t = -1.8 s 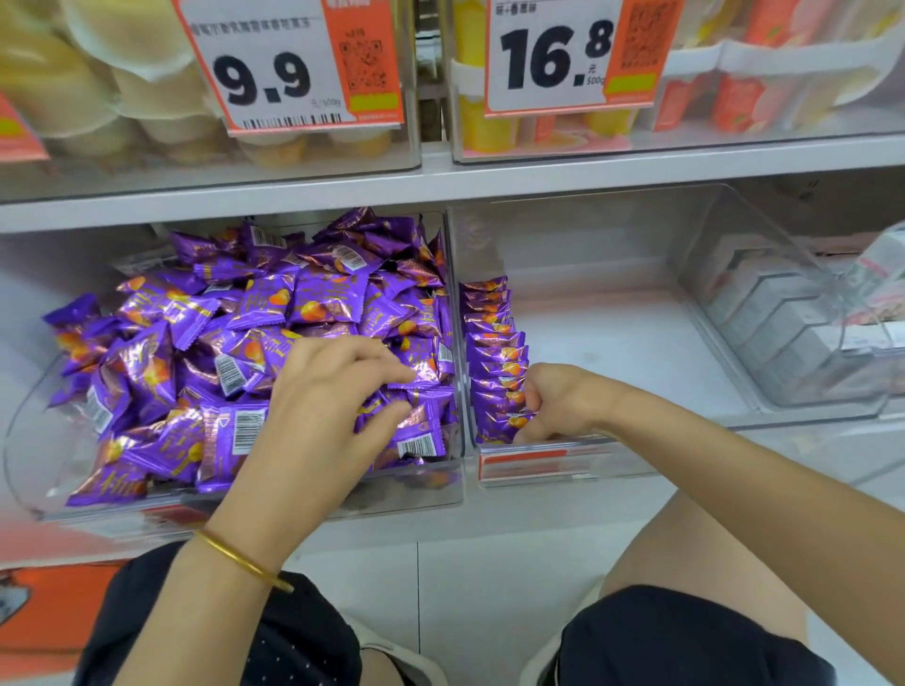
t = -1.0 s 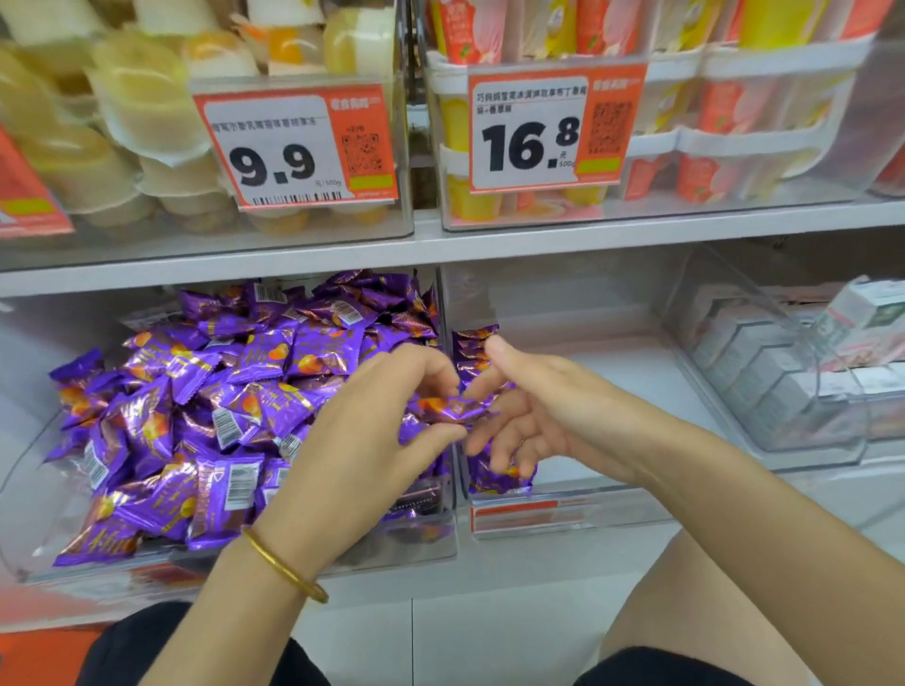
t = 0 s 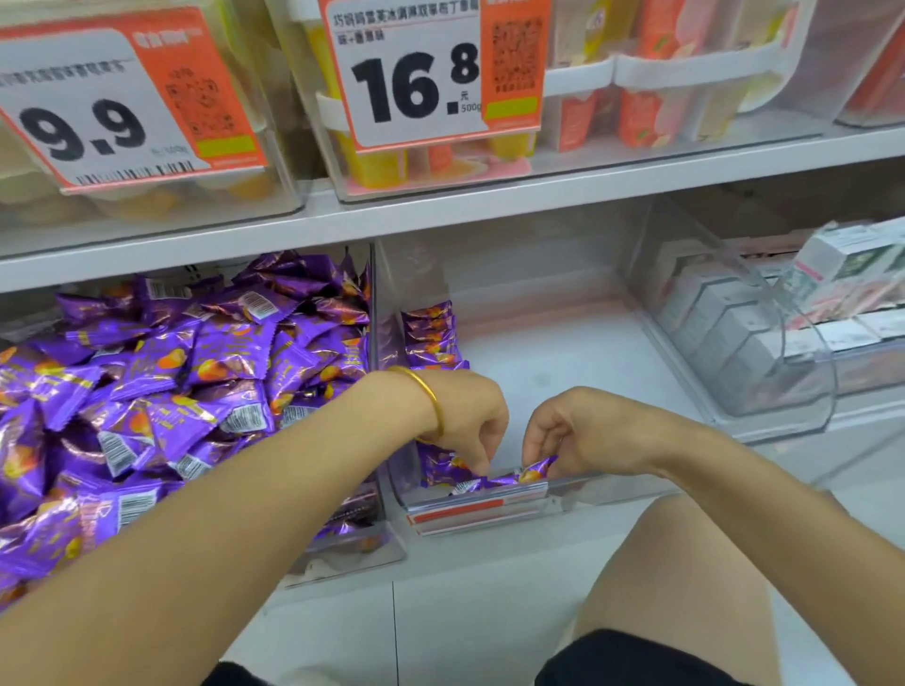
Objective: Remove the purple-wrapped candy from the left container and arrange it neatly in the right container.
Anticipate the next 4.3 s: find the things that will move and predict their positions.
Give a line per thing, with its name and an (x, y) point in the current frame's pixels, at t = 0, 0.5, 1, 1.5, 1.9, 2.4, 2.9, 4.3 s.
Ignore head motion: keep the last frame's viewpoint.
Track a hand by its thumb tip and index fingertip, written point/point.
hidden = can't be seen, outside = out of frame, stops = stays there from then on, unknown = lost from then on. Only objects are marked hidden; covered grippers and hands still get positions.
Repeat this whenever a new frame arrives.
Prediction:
purple candy packet: (526, 474) (525, 475) (490, 476) (454, 481) stops
purple candy packet: hidden hidden hidden hidden hidden hidden (306, 359) (399, 359)
left hand: (491, 467)/(488, 455) (489, 456)/(485, 453) (498, 453)/(481, 450) (463, 336)/(472, 337) (335, 349)/(367, 324) (153, 398)/(158, 347) (241, 360)/(241, 350) (354, 324)/(379, 307)
right hand: (551, 471)/(528, 468) (535, 477)/(516, 472) (508, 474)/(488, 469) (484, 480)/(493, 457) (475, 480)/(488, 481) (349, 364)/(322, 337) (275, 392)/(305, 318) (412, 359)/(388, 332)

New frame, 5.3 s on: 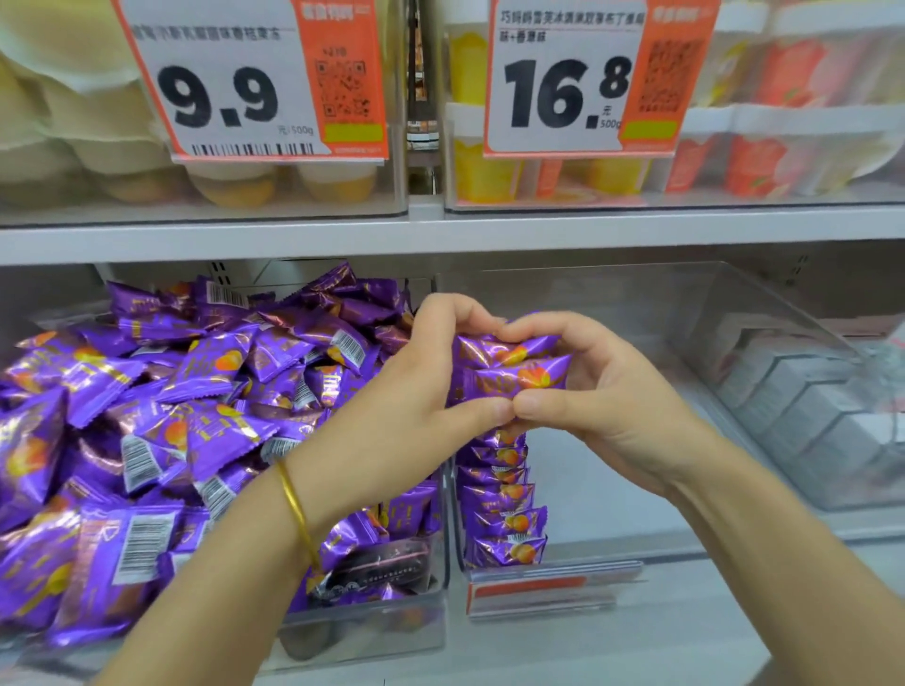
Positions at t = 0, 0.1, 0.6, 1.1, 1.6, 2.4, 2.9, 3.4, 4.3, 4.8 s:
purple candy packet: (519, 378) (535, 359) (540, 378) (537, 378) (532, 379) hidden hidden hidden hidden hidden
purple candy packet: (505, 349) (516, 322) (533, 358) (531, 360) (525, 359) hidden hidden hidden hidden hidden
purple candy packet: hidden hidden hidden hidden hidden hidden (383, 340) (422, 371) (483, 364) (494, 338)
purple candy packet: hidden hidden hidden hidden hidden hidden (362, 298) (367, 289) (419, 344) (458, 377)
left hand: (530, 399)/(508, 328) (525, 388)/(498, 295) (464, 360)/(472, 307) (468, 358)/(478, 309) (467, 359)/(475, 309) (299, 352)/(320, 356) (340, 348)/(310, 276) (377, 320)/(344, 303) (415, 359)/(377, 333) (446, 353)/(453, 360)
right hand: (513, 424)/(495, 342) (542, 384)/(528, 334) (536, 389)/(550, 356) (525, 391)/(547, 349) (518, 396)/(545, 369) (377, 355)/(343, 284) (376, 347)/(378, 327) (435, 377)/(441, 351) (492, 351)/(496, 340) (458, 355)/(459, 327)

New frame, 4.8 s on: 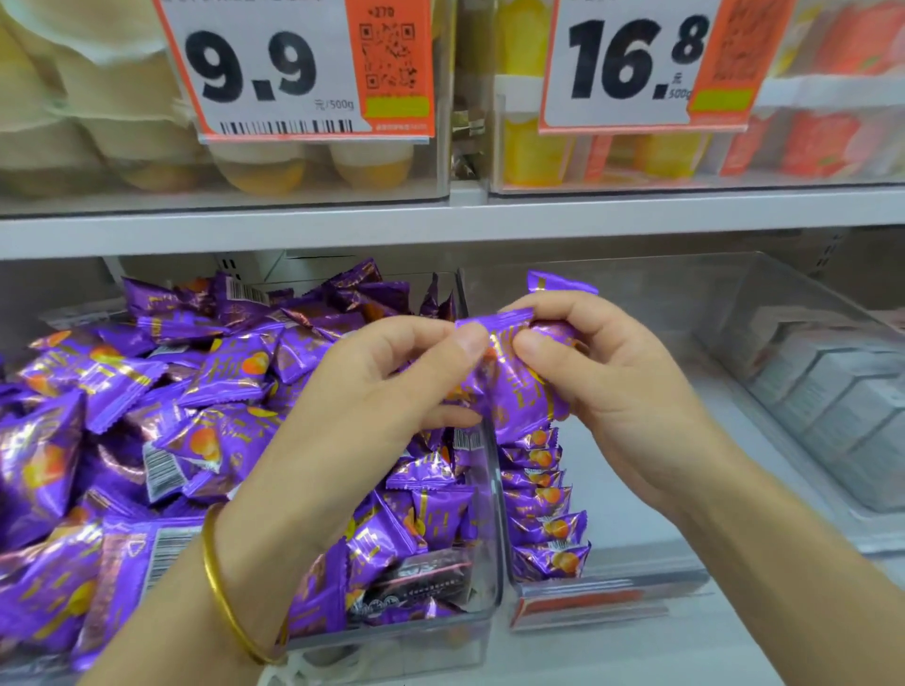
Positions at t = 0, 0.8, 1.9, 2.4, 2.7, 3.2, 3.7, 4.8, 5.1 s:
purple candy packet: (544, 332) (481, 359) (630, 355) (582, 414) (571, 416) (575, 423) stops
purple candy packet: (506, 375) (421, 323) (605, 338) (574, 390) (564, 395) stops
purple candy packet: hidden hidden hidden hidden hidden hidden (424, 406) (469, 329) (462, 334)
left hand: (498, 349)/(502, 356) (435, 322)/(433, 333) (497, 354)/(505, 308) (475, 360)/(486, 313) (471, 360)/(486, 312) (427, 344)/(446, 299) (422, 431)/(405, 412) (390, 335)/(397, 324) (414, 327)/(419, 322)
right hand: (504, 351)/(506, 321) (496, 425)/(487, 315) (627, 376)/(619, 331) (586, 428)/(588, 375) (575, 433)/(580, 388) (575, 435)/(600, 365) (400, 436)/(396, 376) (477, 360)/(454, 321) (463, 372)/(443, 319)

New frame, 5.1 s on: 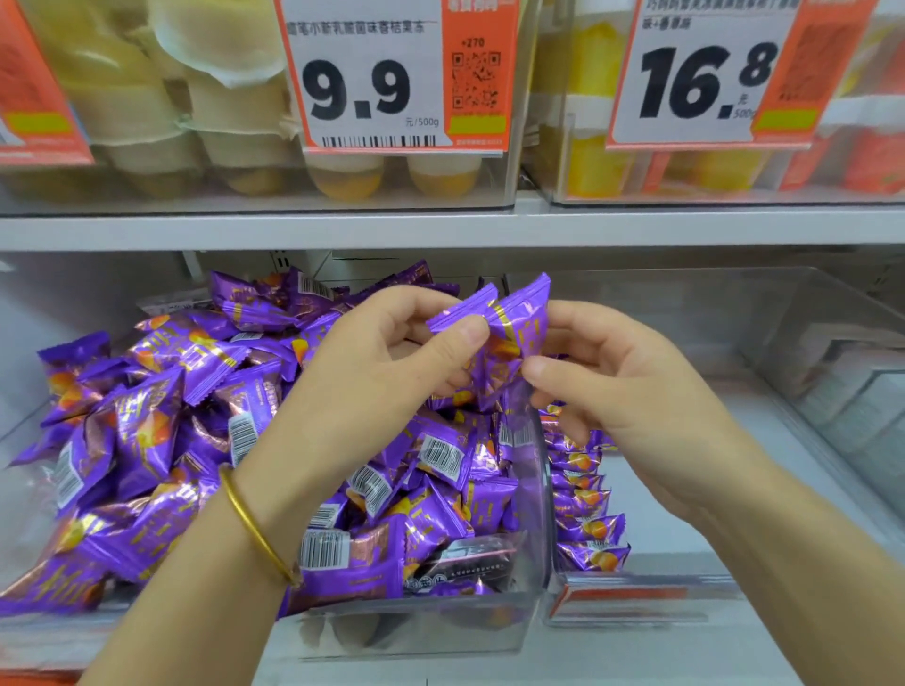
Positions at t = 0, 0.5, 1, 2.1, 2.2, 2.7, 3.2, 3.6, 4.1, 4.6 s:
purple candy packet: (520, 332) (500, 342) (555, 338) (686, 367) (680, 421) (642, 456) (629, 470) (635, 480) hidden hidden
purple candy packet: (477, 332) (476, 333) (524, 325) (723, 357) (714, 407) (641, 439) (630, 452) (635, 455) hidden hidden
purple candy packet: hidden hidden hidden hidden hidden hidden hidden hidden (473, 392) (453, 388)
left hand: (483, 322)/(480, 320) (469, 332)/(482, 332) (471, 464)/(493, 392) (530, 373)/(559, 315) (528, 376)/(560, 326) (519, 366)/(555, 320) (509, 360)/(543, 317) (492, 350)/(528, 313) (410, 362)/(423, 340) (424, 478)/(424, 426)
right hand: (519, 368)/(504, 318) (500, 370)/(490, 316) (552, 352)/(535, 332) (680, 404)/(694, 364) (685, 452)/(686, 414) (626, 480)/(624, 429) (619, 496)/(621, 443) (642, 504)/(645, 435) (535, 406)/(527, 372) (444, 449)/(460, 376)

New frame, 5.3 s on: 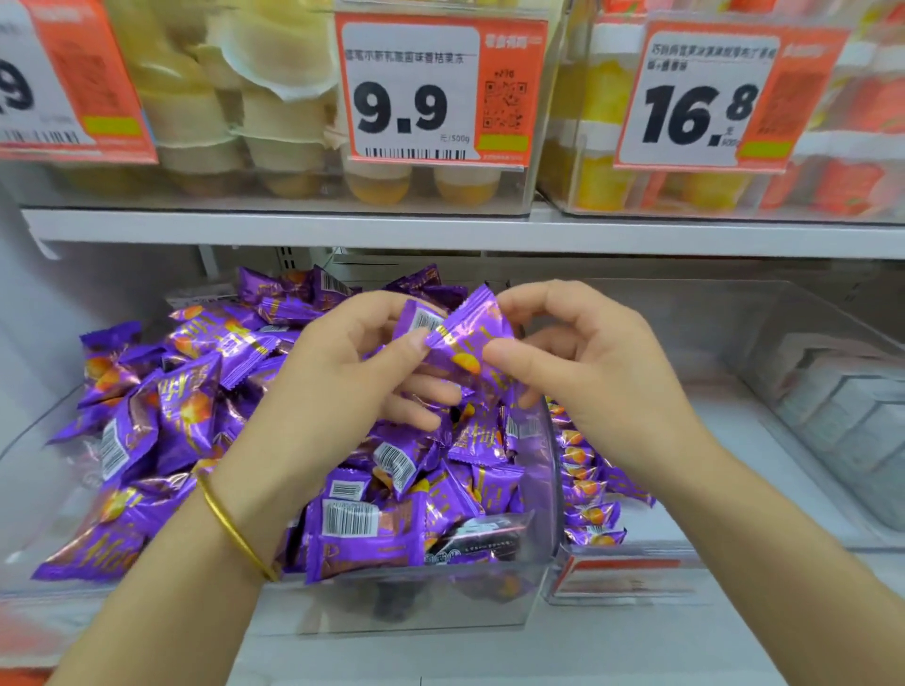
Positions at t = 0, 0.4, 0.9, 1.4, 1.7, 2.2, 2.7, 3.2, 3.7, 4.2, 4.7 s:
purple candy packet: (471, 339) (489, 339) (505, 332) (521, 324) (528, 364) (643, 377) (681, 485) (666, 511) (664, 520) (668, 529) (668, 529)
purple candy packet: (420, 330) (429, 368) (392, 334) (396, 339) (493, 338) (629, 357) (659, 467) (657, 493) (656, 499) (647, 503) hidden
left hand: (423, 336)/(444, 329) (442, 376)/(450, 339) (382, 326)/(390, 306) (402, 327)/(403, 307) (477, 340)/(500, 330) (622, 399)/(628, 353) (603, 392)/(618, 353) (608, 390)/(627, 359) (606, 392)/(631, 364) (567, 359)/(599, 326) (453, 464)/(463, 415)
right hand: (482, 351)/(487, 316) (514, 345)/(501, 311) (464, 329)/(435, 298) (515, 342)/(538, 303) (529, 407)/(559, 353) (622, 424)/(614, 355) (675, 502)/(676, 463) (657, 526)/(674, 473) (655, 532)/(662, 458) (656, 489)/(689, 452) (488, 427)/(475, 397)

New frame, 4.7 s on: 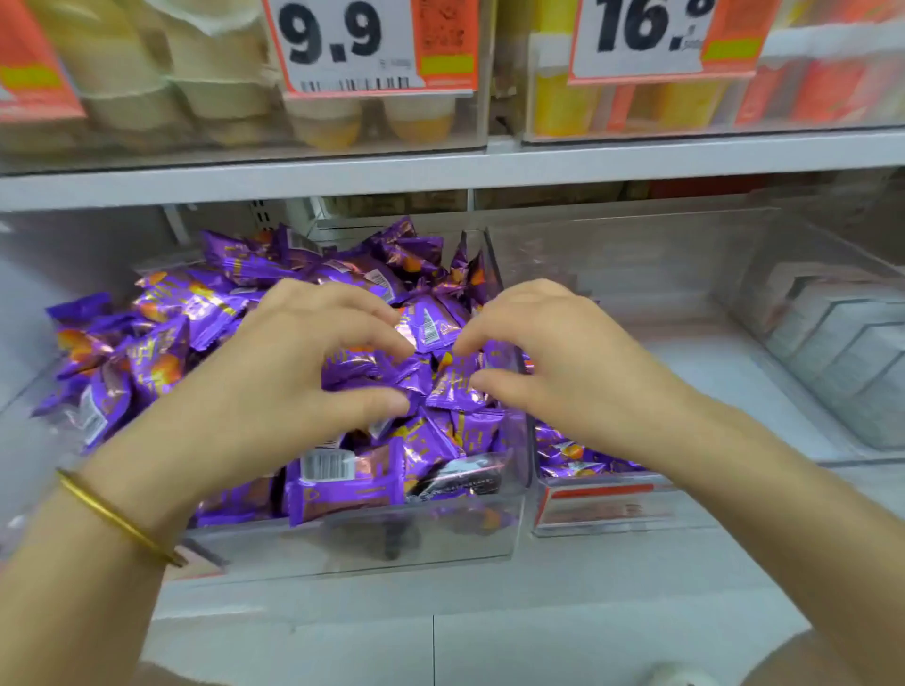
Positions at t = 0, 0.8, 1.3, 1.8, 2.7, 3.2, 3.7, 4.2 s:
purple candy packet: (464, 379) (474, 287) (446, 286) (489, 308) (736, 411) (706, 432) (706, 437) (718, 437)
purple candy packet: (361, 368) (376, 311) (404, 300) (437, 306) hidden hidden hidden hidden
left hand: (415, 404)/(428, 359) (382, 313)/(369, 250) (365, 312)/(380, 268) (371, 381)/(383, 332) (599, 348)/(631, 330) unknown
right hand: (457, 370)/(445, 342) (443, 302)/(489, 278) (432, 307)/(480, 277) (462, 330)/(456, 269) (731, 434)/(706, 417) (712, 454)/(678, 436) (695, 455)/(675, 441) (713, 467)/(691, 437)

